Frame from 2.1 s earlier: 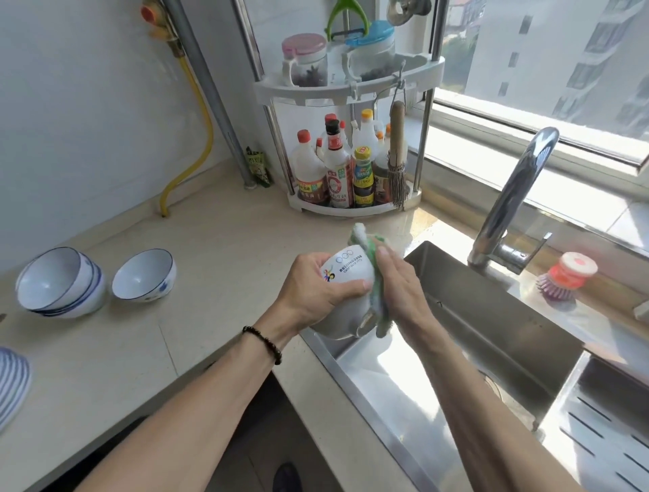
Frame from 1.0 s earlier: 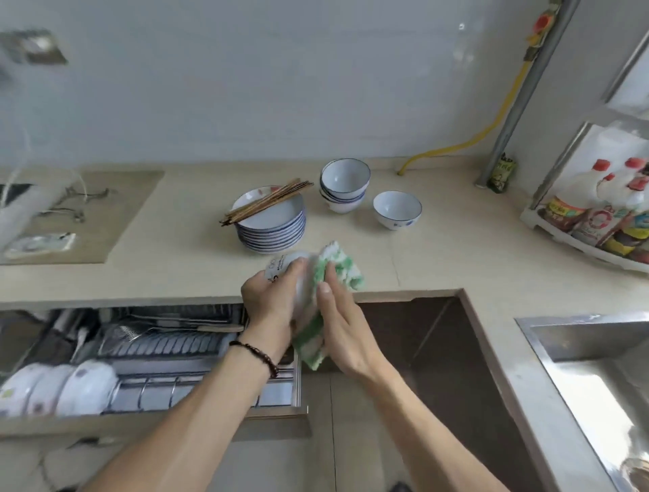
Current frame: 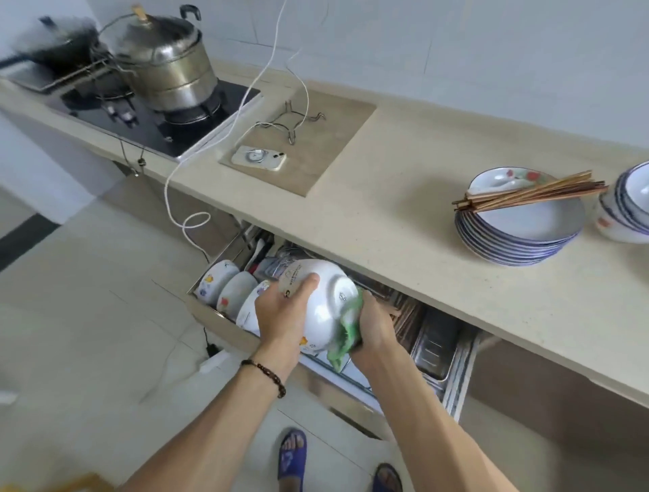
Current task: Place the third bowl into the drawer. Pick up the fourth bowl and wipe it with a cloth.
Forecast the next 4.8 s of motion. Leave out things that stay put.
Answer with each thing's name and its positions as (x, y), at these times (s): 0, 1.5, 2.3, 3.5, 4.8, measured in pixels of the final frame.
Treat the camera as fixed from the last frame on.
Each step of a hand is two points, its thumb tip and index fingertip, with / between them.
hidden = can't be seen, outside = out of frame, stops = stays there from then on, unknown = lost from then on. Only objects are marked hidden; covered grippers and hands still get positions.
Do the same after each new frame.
green and white cloth: (347, 330) (324, 325) (573, 329) outside outside
white bowl with cartoon print: (317, 304) (254, 288) (308, 310) hidden hidden
left hand: (314, 273)/(308, 281) (301, 298)/(298, 283) (539, 312)/(521, 280) outside unknown
right hand: (357, 292)/(337, 300) (322, 298)/(332, 301) (609, 296)/(588, 298) outside unknown

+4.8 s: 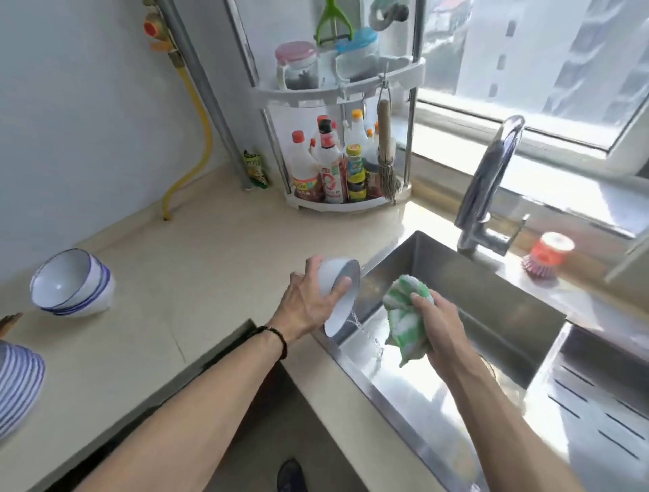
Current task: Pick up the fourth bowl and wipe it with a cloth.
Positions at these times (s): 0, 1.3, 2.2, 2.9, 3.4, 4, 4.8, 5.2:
green and white cloth: (406, 317) (352, 297) (335, 298) (333, 275) (341, 274) (327, 273) (335, 274) (335, 276)
blue-rimmed bowl with blue flowers: (341, 294) (350, 286) (341, 278) (335, 257) (334, 277) (320, 252) (328, 275) (321, 286)
left hand: (349, 275)/(325, 260) (332, 248)/(337, 257) (320, 243)/(330, 259) (315, 238)/(319, 256) (318, 248)/(324, 255) (312, 262)/(302, 249) (309, 257)/(312, 262) (309, 267)/(313, 277)
right hand: (410, 297)/(401, 290) (359, 332)/(335, 289) (331, 337)/(316, 298) (309, 342)/(301, 294) (368, 319)/(323, 283) (324, 314)/(299, 295) (354, 317)/(314, 280) (357, 315)/(325, 292)

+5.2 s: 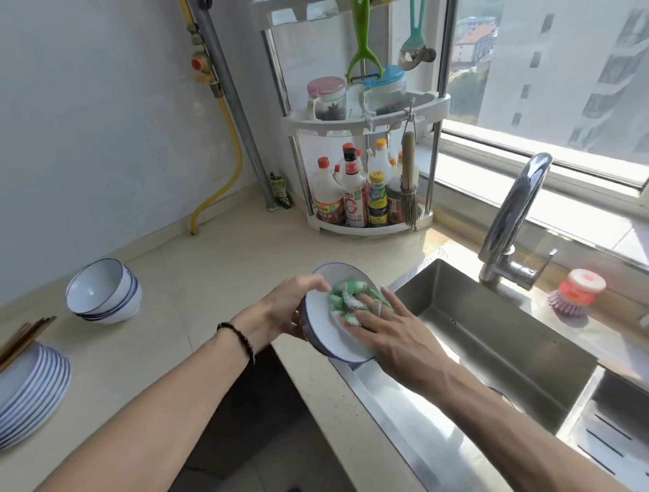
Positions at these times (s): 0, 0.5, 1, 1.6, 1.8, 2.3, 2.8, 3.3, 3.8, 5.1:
green and white cloth: (355, 301) (342, 306) (336, 293) (342, 282) (339, 282) (352, 286) (342, 283) (346, 271) (389, 301) (379, 282)
blue-rimmed bowl with blue flowers: (343, 311) (338, 302) (342, 282) (338, 276) (341, 271) (341, 283) (343, 276) (342, 315) (364, 297) (359, 304)
left hand: (331, 291)/(333, 301) (325, 286)/(321, 270) (324, 274)/(327, 267) (315, 268)/(321, 268) (316, 267)/(322, 266) (319, 273)/(326, 275) (322, 275)/(327, 277) (322, 292)/(327, 304) (352, 300)/(337, 275) (379, 299)/(377, 295)
right hand: (376, 342)/(345, 317) (363, 356)/(330, 322) (345, 350)/(306, 311) (368, 328)/(334, 299) (349, 331)/(316, 301) (371, 326)/(345, 304) (348, 340)/(321, 309) (390, 313)/(349, 292) (397, 334)/(378, 333) (375, 270)/(359, 257)

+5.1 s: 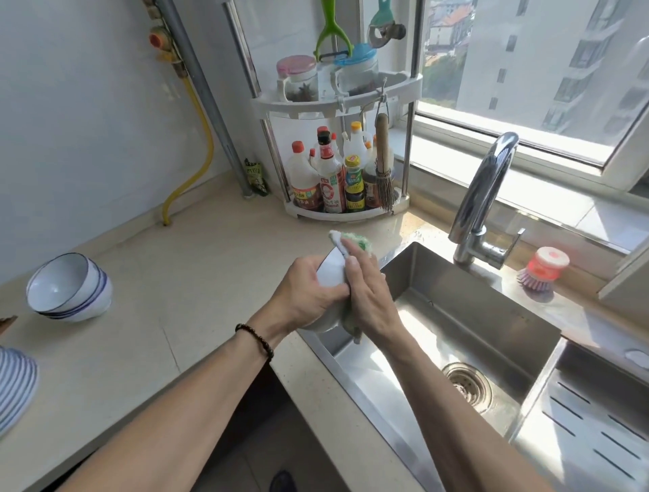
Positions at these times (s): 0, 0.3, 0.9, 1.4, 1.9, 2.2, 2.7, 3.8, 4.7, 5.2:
green and white cloth: (353, 266) (349, 287) (376, 286) (355, 278) (386, 299) (380, 276) (352, 262) (378, 275) (352, 271) (319, 270)
blue-rimmed bowl with blue flowers: (333, 289) (335, 283) (343, 296) (333, 281) (339, 274) (343, 298) (332, 279) (352, 284) (312, 274) (288, 280)
left hand: (353, 283)/(350, 279) (354, 291)/(350, 287) (363, 304)/(349, 292) (353, 286)/(342, 278) (350, 287)/(347, 263) (367, 309)/(358, 286) (358, 283)/(344, 267) (373, 296)/(364, 280) (326, 247)/(309, 250) (315, 259)/(304, 256)
right hand: (348, 254)/(333, 242) (351, 245)/(336, 234) (361, 226)/(342, 254) (352, 238)/(335, 227) (362, 237)/(346, 256) (365, 226)/(353, 259) (364, 236)/(334, 231) (379, 224)/(344, 229) (360, 233)/(338, 232) (325, 246)/(317, 219)

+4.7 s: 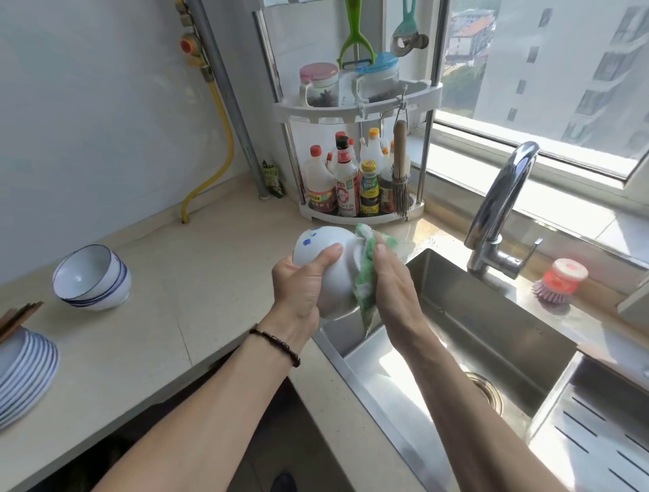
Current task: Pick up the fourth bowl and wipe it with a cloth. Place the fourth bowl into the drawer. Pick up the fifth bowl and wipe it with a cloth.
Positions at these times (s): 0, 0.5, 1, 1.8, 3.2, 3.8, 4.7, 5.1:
green and white cloth: (367, 272) (335, 270) (189, 301) outside outside outside (126, 288) (133, 285)
blue-rimmed bowl with blue flowers: (330, 271) (307, 275) (144, 388) outside outside outside hidden hidden
blue-rimmed white bowl: (85, 272) (85, 272) (85, 272) (85, 272) (85, 272) (85, 272) (85, 273) (98, 275)
left hand: (342, 247)/(325, 249) (331, 259)/(320, 256) (206, 344)/(204, 337) outside outside outside (77, 282)/(62, 295) (85, 295)/(59, 288)
right hand: (377, 234)/(354, 234) (342, 246)/(335, 220) (171, 309)/(159, 309) outside outside outside (91, 259)/(115, 274) (113, 274)/(118, 273)

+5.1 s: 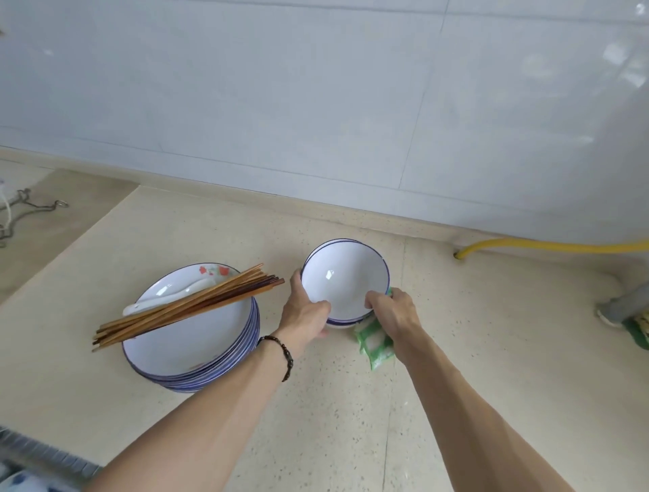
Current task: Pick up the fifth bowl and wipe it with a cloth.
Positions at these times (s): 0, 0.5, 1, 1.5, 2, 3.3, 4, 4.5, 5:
green and white cloth: (375, 338) (395, 381) (390, 407) outside hidden hidden hidden hidden hidden
blue-rimmed white bowl: (346, 280) (360, 314) (364, 329) (484, 455) outside hidden hidden hidden hidden
stack of blue-rimmed bowls: (343, 322) (357, 357) (356, 340) (355, 322) stops
left hand: (323, 305)/(305, 266) (335, 345)/(315, 295) (328, 362)/(325, 304) (465, 450)/(451, 409) outside unknown
right hand: (366, 304)/(368, 302) (385, 340)/(387, 337) (388, 357)/(398, 348) outside unknown

